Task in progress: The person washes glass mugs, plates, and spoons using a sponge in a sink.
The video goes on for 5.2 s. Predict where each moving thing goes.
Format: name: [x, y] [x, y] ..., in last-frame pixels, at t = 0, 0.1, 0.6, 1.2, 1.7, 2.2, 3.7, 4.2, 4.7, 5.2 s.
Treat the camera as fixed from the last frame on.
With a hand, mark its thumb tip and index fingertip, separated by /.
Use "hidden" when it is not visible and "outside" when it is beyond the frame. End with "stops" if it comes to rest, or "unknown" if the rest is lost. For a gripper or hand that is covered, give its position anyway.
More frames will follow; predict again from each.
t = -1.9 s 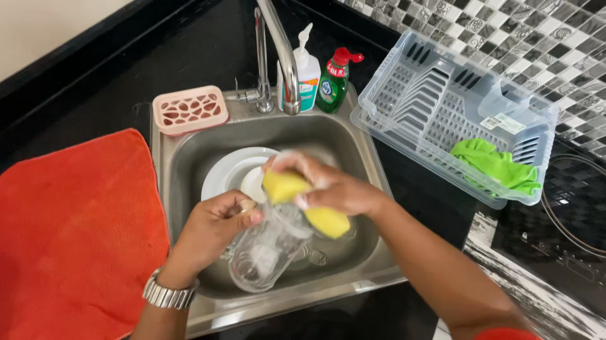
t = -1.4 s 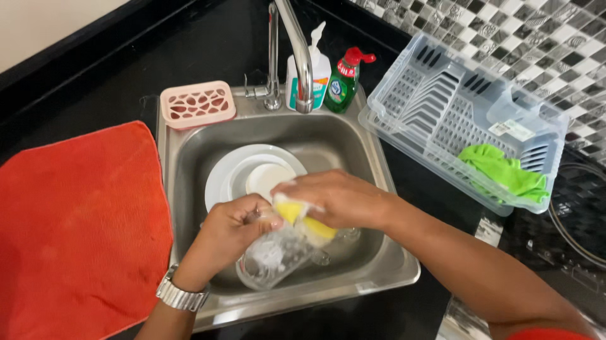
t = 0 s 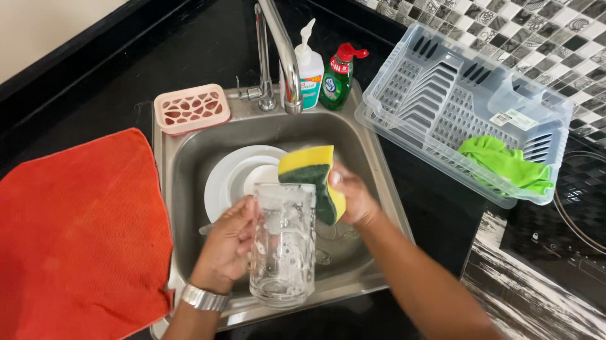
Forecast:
tall clear glass mug: [283, 244] [285, 245] [267, 215] [269, 213] [245, 238] [237, 241] [244, 195] [252, 180] [255, 196] [260, 203]
yellow and green sponge: [314, 178] [316, 186] [294, 184] [303, 192] [283, 229] [275, 239] [235, 195] [250, 185] [246, 196] [247, 201]
left hand: [252, 200]/[256, 215] [256, 200]/[262, 214] [264, 189]/[250, 193] [277, 199]/[257, 206] [259, 205]/[255, 202] [259, 201]/[260, 198] [186, 148]/[233, 161] [220, 163]/[225, 148] [229, 157]/[240, 156] [238, 167]/[242, 163]
right hand: [330, 180]/[302, 156] [326, 186]/[304, 170] [292, 189]/[291, 170] [297, 186]/[293, 177] [312, 262]/[287, 225] [297, 261]/[292, 228] [279, 214]/[263, 205] [263, 215]/[249, 178] [265, 234]/[251, 213] [275, 244]/[256, 218]

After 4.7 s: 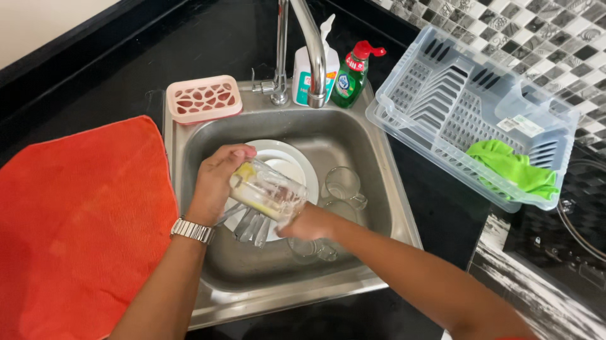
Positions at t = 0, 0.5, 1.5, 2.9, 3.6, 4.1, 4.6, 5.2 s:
tall clear glass mug: [266, 190] [269, 197] [261, 207] [278, 196] [269, 199] [279, 207] [279, 219] [278, 229]
yellow and green sponge: [256, 190] [257, 195] [287, 194] [277, 246] [273, 215] [296, 221] [288, 211] [262, 216]
left hand: [242, 150]/[252, 149] [250, 160]/[253, 156] [250, 178]/[260, 172] [233, 181]/[243, 209] [234, 191]/[240, 215] [251, 198]/[258, 223] [246, 195]/[250, 219] [279, 205]/[288, 202]
right hand: [274, 228]/[260, 207] [283, 238]/[265, 212] [301, 220]/[288, 185] [288, 249]/[275, 241] [285, 239]/[268, 222] [286, 249]/[281, 238] [290, 233]/[287, 220] [285, 227]/[269, 218]

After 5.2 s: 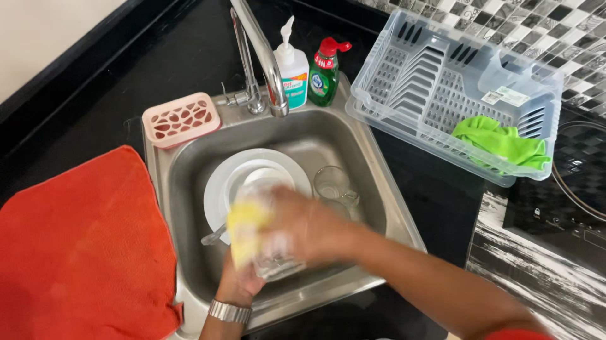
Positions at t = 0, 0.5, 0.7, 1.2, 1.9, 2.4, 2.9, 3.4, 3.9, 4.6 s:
tall clear glass mug: [270, 238] [249, 219] [262, 234] [239, 232] [239, 230] [223, 220] [237, 209] [260, 210] [256, 215] [250, 202]
yellow and green sponge: [246, 230] [243, 294] [262, 173] [230, 196] [259, 179] [304, 191] [276, 208] [292, 205] [290, 216] [302, 233]
left hand: [267, 214]/[276, 210] [258, 219]/[272, 217] [259, 222]/[275, 221] [277, 242]/[271, 245] [264, 230]/[268, 223] [227, 219]/[236, 214] [216, 211]/[217, 200] [222, 210]/[231, 230] [225, 213]/[236, 238] [216, 213]/[232, 232]
right hand: [271, 238]/[254, 231] [268, 285]/[241, 275] [273, 196]/[256, 174] [255, 217]/[246, 185] [264, 208]/[270, 173] [298, 189]/[297, 155] [276, 224]/[257, 174] [304, 216]/[278, 210] [302, 231]/[275, 227] [302, 210]/[301, 188]

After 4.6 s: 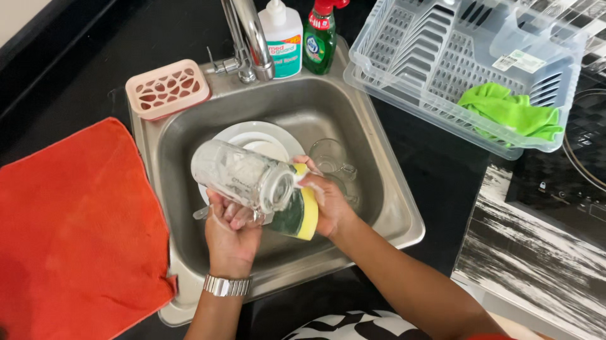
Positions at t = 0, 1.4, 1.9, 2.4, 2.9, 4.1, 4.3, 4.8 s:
tall clear glass mug: [242, 177] [221, 173] [232, 175] [240, 185] [245, 188] [225, 176] [226, 176] [238, 177]
yellow and green sponge: [296, 208] [280, 230] [298, 211] [298, 185] [292, 187] [292, 212] [293, 206] [301, 200]
left hand: [208, 188]/[224, 207] [181, 194]/[207, 207] [184, 188]/[207, 210] [199, 193]/[213, 213] [216, 198]/[225, 219] [185, 196]/[207, 211] [188, 193]/[209, 209] [199, 194]/[219, 211]
right hand: [296, 184]/[295, 163] [267, 209]/[266, 176] [280, 198]/[280, 174] [290, 181]/[275, 168] [299, 195]/[284, 181] [283, 199]/[289, 183] [282, 193]/[285, 177] [291, 184]/[298, 176]

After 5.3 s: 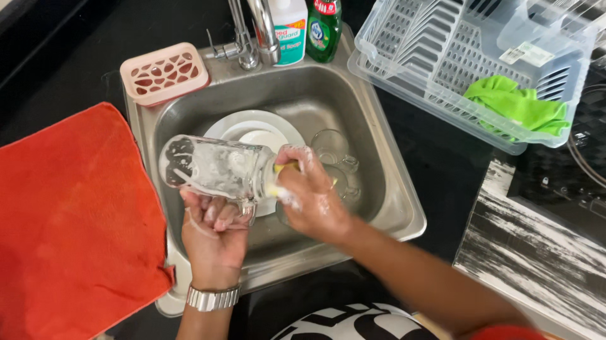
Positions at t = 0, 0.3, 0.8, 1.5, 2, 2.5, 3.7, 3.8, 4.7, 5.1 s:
tall clear glass mug: [219, 169] [221, 170] [225, 171] [226, 169] [230, 170] [238, 172] [241, 172] [245, 174] [276, 189] [298, 197]
yellow and green sponge: [289, 179] [307, 150] [305, 157] [309, 178] [310, 185] [323, 181] [321, 188] [331, 174] [271, 121] [291, 175]
left hand: [178, 191]/[201, 207] [180, 191]/[202, 209] [186, 192]/[205, 211] [190, 185]/[209, 206] [197, 185]/[213, 205] [203, 189]/[217, 209] [206, 187]/[220, 209] [211, 193]/[222, 211] [232, 197]/[242, 217] [264, 197]/[269, 217]
right hand: [276, 185]/[278, 185] [281, 163]/[287, 171] [291, 176]/[290, 179] [298, 185]/[297, 189] [294, 193]/[300, 202] [311, 189]/[308, 194] [309, 196]/[308, 205] [316, 191]/[314, 191] [278, 149]/[278, 126] [312, 196]/[291, 181]

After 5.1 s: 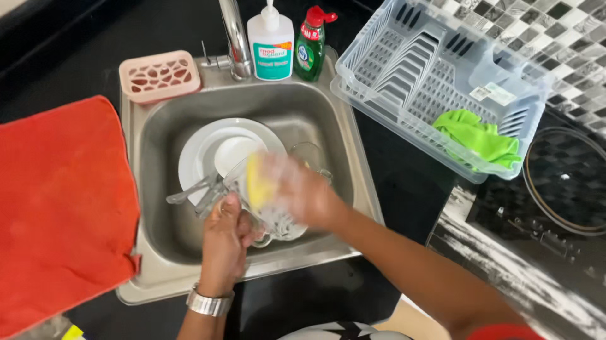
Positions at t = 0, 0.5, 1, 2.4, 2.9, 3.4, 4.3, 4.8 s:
tall clear glass mug: [265, 200] [195, 166] [30, 89] [50, 111] [58, 109] [59, 99] stops
yellow and green sponge: [260, 179] [260, 227] [310, 195] [330, 191] [333, 191] [333, 204] [331, 199] [339, 202]
orange cloth: [59, 212] [59, 212] [59, 212] [59, 212] [37, 202] [42, 205] [36, 214] [36, 214]
left hand: [233, 197]/[235, 216] [165, 161]/[172, 178] [24, 111]/[41, 126] [44, 139]/[54, 144] [42, 119]/[50, 130] [72, 139]/[77, 150] [113, 254]/[99, 226] [44, 120]/[46, 129]
right hand: [278, 202]/[260, 186] [262, 187]/[239, 201] [328, 183]/[303, 174] [345, 177]/[325, 172] [347, 176]/[328, 172] [347, 190]/[332, 180] [345, 189]/[328, 177] [353, 191]/[337, 177]

